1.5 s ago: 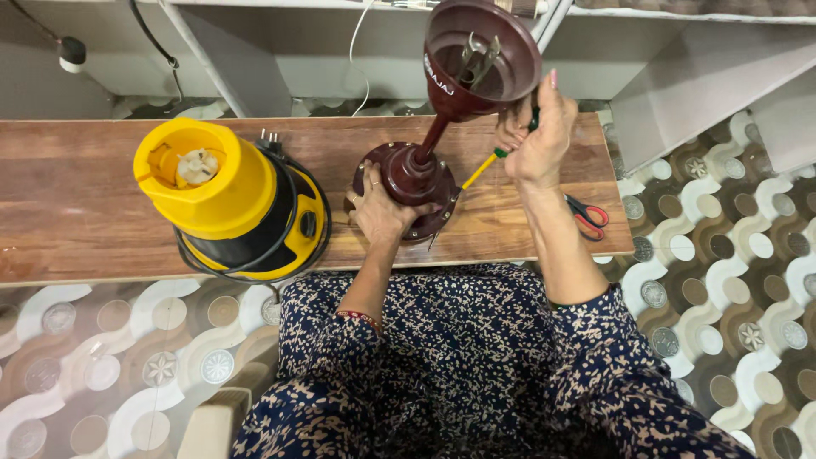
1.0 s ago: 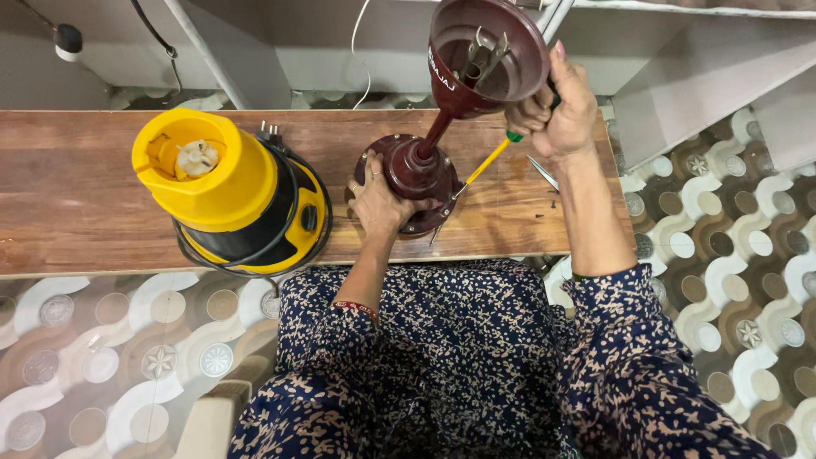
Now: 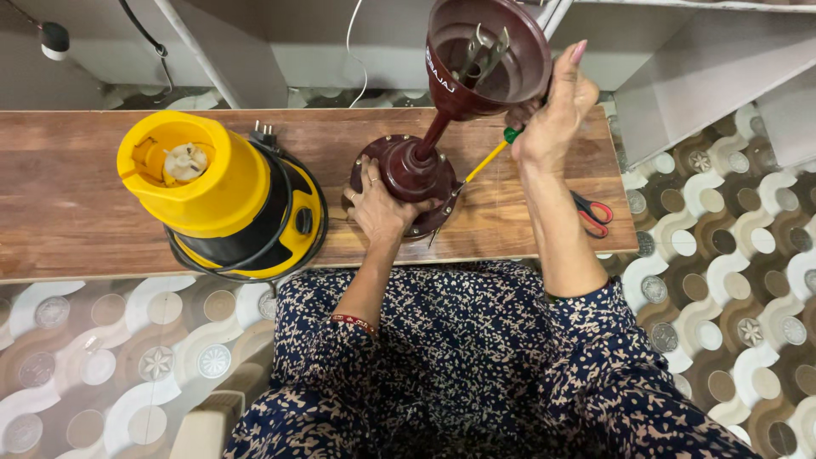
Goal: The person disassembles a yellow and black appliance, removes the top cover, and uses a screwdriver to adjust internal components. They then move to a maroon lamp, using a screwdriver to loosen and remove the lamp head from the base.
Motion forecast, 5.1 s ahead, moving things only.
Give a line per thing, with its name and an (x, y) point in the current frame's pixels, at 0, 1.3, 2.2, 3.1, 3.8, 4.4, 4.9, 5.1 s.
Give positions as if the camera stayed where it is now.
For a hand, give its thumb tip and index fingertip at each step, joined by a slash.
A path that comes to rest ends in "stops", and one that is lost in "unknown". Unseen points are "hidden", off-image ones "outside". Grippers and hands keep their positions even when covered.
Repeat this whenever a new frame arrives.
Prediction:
maroon lamp-like assembly with rod and cup: (425, 147) (418, 147) (408, 159) (413, 160) (416, 159) (416, 158) (417, 158) (411, 152)
yellow screwdriver with green handle: (507, 138) (555, 154) (510, 166) (489, 153) (501, 170) (500, 169) (495, 176) (513, 161)
left hand: (436, 209)/(368, 159) (409, 211)/(384, 128) (435, 207)/(366, 161) (432, 206)/(366, 148) stops
right hand: (584, 56)/(563, 75) (706, 99)/(632, 139) (615, 88)/(561, 141) (554, 65)/(523, 112) (584, 106)/(544, 143) (578, 104)/(542, 144) (565, 109)/(531, 153) (603, 86)/(564, 135)

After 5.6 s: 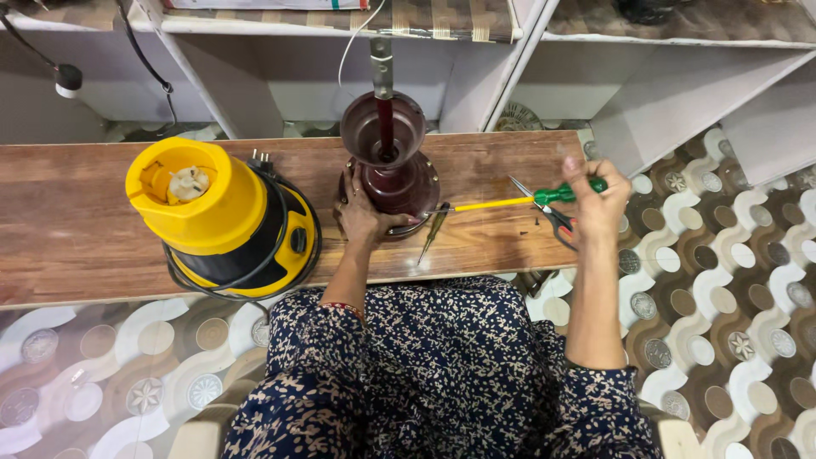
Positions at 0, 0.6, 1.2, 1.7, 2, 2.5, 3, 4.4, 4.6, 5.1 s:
maroon lamp-like assembly with rod and cup: (388, 166) (396, 170) (395, 168) (398, 170) (404, 176) (406, 178) (404, 170) (389, 164) stops
yellow screwdriver with green handle: (528, 200) (515, 184) (484, 177) (478, 177) (461, 186) (462, 194) (467, 186) (505, 194) (479, 201) (492, 202)
small dark tester screwdriver: (433, 231) (433, 231) (433, 231) (433, 231) (433, 231) (433, 231) (433, 231) (433, 231) (433, 231) (432, 212)
left hand: (412, 225)/(353, 162) (420, 216)/(358, 165) (422, 215)/(357, 172) (423, 217)/(359, 171) (421, 222)/(368, 167) (418, 227)/(372, 163) (419, 219)/(364, 164) (413, 214)/(354, 160) (416, 211)/(360, 155) (415, 205)/(348, 162)
right hand: (572, 154)/(575, 176) (603, 114)/(572, 143) (548, 104)/(529, 132) (530, 103)/(516, 128) (521, 114)/(497, 146) (523, 130)/(501, 160) (523, 107)/(501, 141) (524, 219)/(535, 209) (499, 238)/(495, 229) (425, 225)/(434, 207)

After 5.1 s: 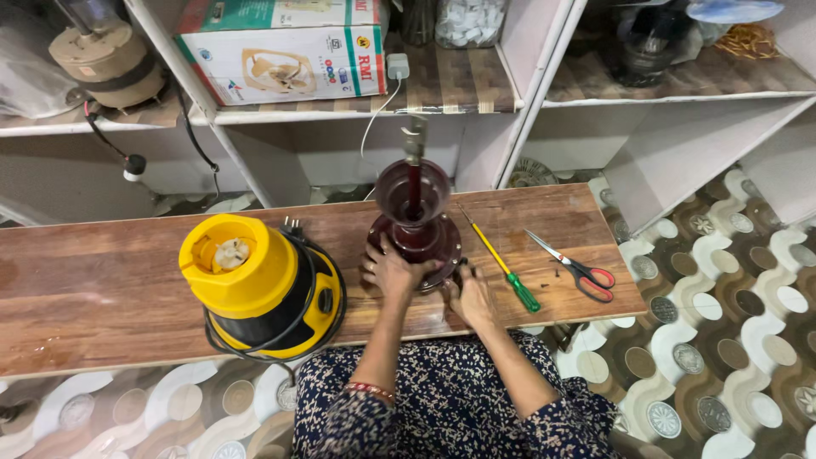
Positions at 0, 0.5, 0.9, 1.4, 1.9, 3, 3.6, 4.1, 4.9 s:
maroon lamp-like assembly with rod and cup: (413, 227) (419, 219) (424, 231) (431, 229) (425, 229) stops
small dark tester screwdriver: (456, 275) (469, 269) (471, 275) (471, 275) (469, 295) stops
left hand: (439, 265)/(375, 228) (454, 216)/(378, 173) (425, 140)/(395, 128) (432, 149)/(429, 140) (429, 150)/(432, 149) (429, 148)/(434, 150) (429, 149)/(433, 150) (426, 150)/(429, 147) (420, 148)/(420, 141)
right hand: (450, 283)/(457, 266) (465, 284)/(479, 264) (469, 287)/(481, 271) (470, 275)/(481, 264) (460, 178)/(461, 168) (440, 173)/(448, 170) (446, 171)/(445, 174) (428, 195)/(431, 170) (460, 183)/(456, 178)

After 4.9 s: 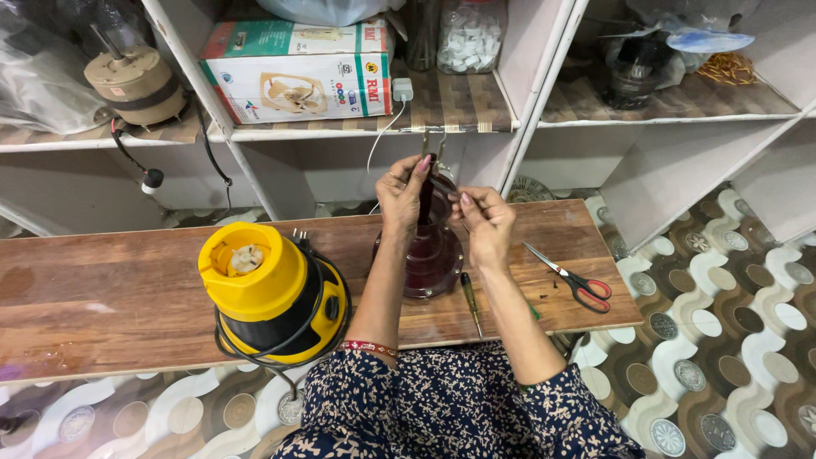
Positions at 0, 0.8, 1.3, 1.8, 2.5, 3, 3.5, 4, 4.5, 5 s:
left hand: (426, 162)/(425, 156) (420, 160)/(419, 155) (425, 189)/(427, 197) (432, 194)/(432, 196) (432, 198)/(434, 200) (430, 198)/(433, 200) (431, 205)/(435, 205) (415, 201)/(413, 203) (420, 203)/(415, 201) (410, 192)/(393, 175)
right hand: (464, 195)/(460, 190) (443, 193)/(437, 189) (431, 201)/(432, 194) (434, 212)/(438, 203) (436, 212)/(441, 216) (486, 245)/(489, 236) (432, 217)/(434, 201) (462, 187)/(459, 182) (453, 197)/(455, 191) (485, 208)/(482, 205)

